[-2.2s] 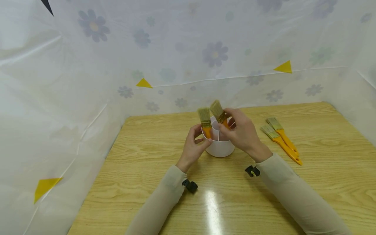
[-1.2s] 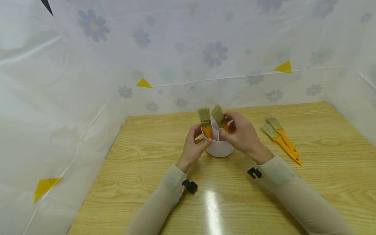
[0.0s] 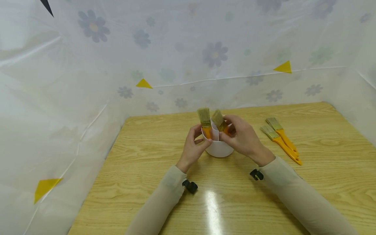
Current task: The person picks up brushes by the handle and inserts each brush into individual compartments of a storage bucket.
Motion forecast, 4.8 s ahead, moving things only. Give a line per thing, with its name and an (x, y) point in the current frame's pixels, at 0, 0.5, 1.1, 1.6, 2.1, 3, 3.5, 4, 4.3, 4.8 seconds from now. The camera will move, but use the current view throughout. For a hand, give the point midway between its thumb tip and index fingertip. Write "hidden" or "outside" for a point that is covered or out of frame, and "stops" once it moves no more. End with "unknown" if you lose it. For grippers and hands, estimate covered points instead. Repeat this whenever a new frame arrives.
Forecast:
orange-handled paint brush: (222, 126) (221, 127) (221, 129) (221, 131) (221, 133) stops
right hand: (223, 126) (222, 128) (222, 129) (222, 132) (223, 133) (221, 134) (221, 135) (222, 134) (224, 133) (226, 132)

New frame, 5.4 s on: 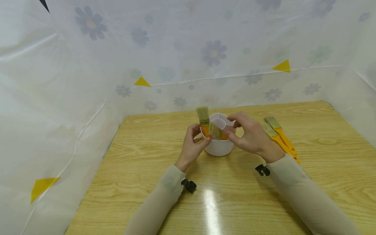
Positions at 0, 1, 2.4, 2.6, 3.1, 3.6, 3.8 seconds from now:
right hand: (229, 127) (236, 122) (243, 118) (244, 118) (246, 117) (247, 116) unknown

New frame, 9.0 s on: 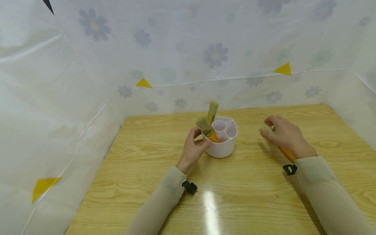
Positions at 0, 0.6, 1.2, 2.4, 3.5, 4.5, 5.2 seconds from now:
orange-handled paint brush: (282, 148) (282, 148) (282, 148) (275, 143) (270, 142) (269, 142) (267, 141)
right hand: (264, 127) (266, 130) (268, 133) (270, 137) (267, 139) stops

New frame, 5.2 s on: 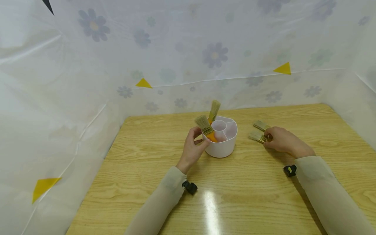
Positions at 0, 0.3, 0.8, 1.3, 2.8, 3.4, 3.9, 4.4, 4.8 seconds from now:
orange-handled paint brush: (267, 141) (267, 141) (267, 141) (266, 139) (263, 132) stops
right hand: (265, 140) (265, 140) (265, 141) (264, 139) (260, 133) (259, 132) (258, 131) stops

